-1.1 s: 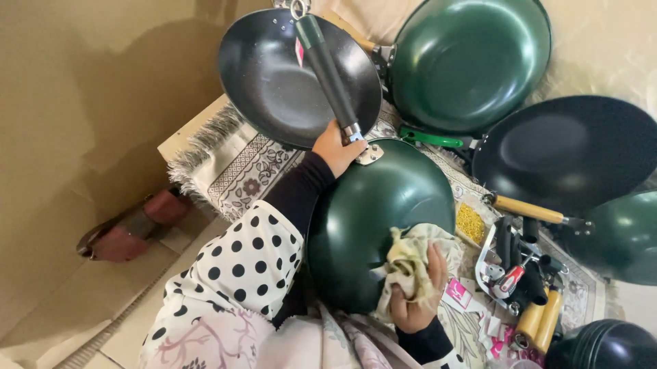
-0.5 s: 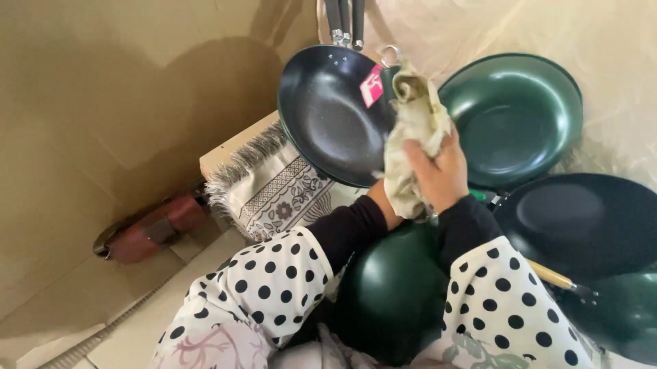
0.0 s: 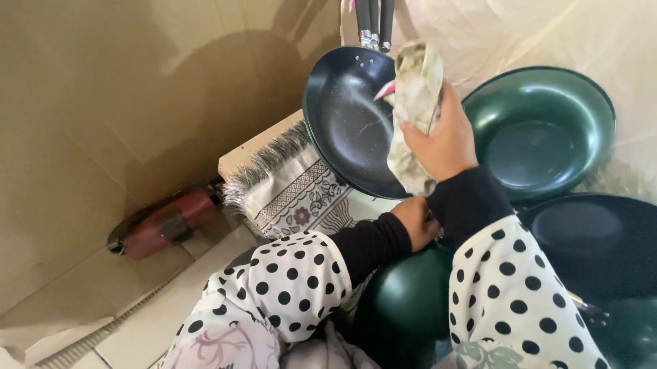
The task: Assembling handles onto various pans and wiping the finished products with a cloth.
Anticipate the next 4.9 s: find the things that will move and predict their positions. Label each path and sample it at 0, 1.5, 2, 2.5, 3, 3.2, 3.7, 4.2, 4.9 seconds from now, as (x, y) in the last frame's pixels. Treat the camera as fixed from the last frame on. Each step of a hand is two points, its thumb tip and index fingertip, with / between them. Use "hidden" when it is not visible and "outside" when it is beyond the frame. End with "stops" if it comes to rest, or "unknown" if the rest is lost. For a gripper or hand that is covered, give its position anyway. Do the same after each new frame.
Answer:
green wok with black interior and dark handle: (419, 305) (423, 310) (434, 269) (400, 286) (410, 281) (414, 274) (464, 297) (512, 307) (418, 288)
stained cream cloth: (415, 113) (431, 129) (420, 291) (436, 237) (454, 300) (441, 352) outside outside (489, 295)
left hand: (434, 227)/(429, 217) (435, 223)/(421, 204) (406, 191)/(391, 178) (399, 193)/(381, 175) (390, 189)/(383, 176) (388, 186)/(387, 175) (405, 193)/(400, 179) (456, 227)/(439, 184) (383, 206)/(392, 176)
right hand: (399, 123)/(438, 73) (436, 116)/(437, 118) (409, 343)/(419, 281) (452, 237)/(462, 212) (472, 329)/(481, 307) outside/(491, 357) outside outside (491, 322)/(503, 311)

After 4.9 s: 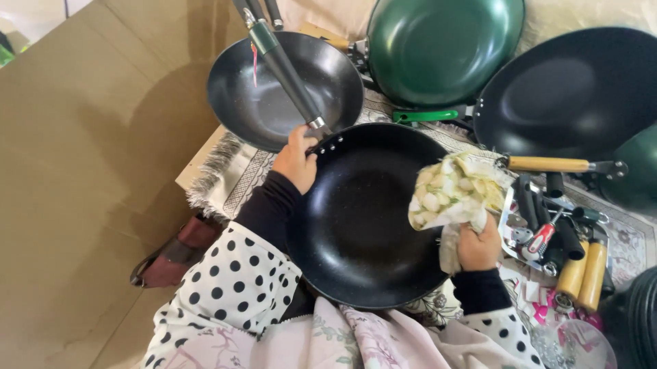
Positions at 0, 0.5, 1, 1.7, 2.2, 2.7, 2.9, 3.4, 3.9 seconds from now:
green wok with black interior and dark handle: (372, 215) (367, 218) (370, 225) (364, 186) (299, 91) (286, 78) (288, 80) (287, 89) (281, 90)
stained cream cloth: (455, 197) (483, 276) hidden hidden hidden hidden hidden hidden hidden
left hand: (316, 159)/(309, 129) (303, 157)/(313, 134) (307, 161)/(325, 141) (275, 144)/(269, 122) (245, 147)/(209, 99) (232, 123)/(206, 89) (236, 119)/(213, 88) (234, 121)/(215, 96) (240, 112)/(210, 86)
right hand: (465, 220)/(474, 205) (529, 292)/(515, 266) (451, 267)/(458, 245) (442, 225)/(442, 219) (389, 120)/(398, 113) (368, 103)/(377, 93) (363, 110)/(369, 102) (355, 112)/(363, 104) (352, 148)/(368, 127)

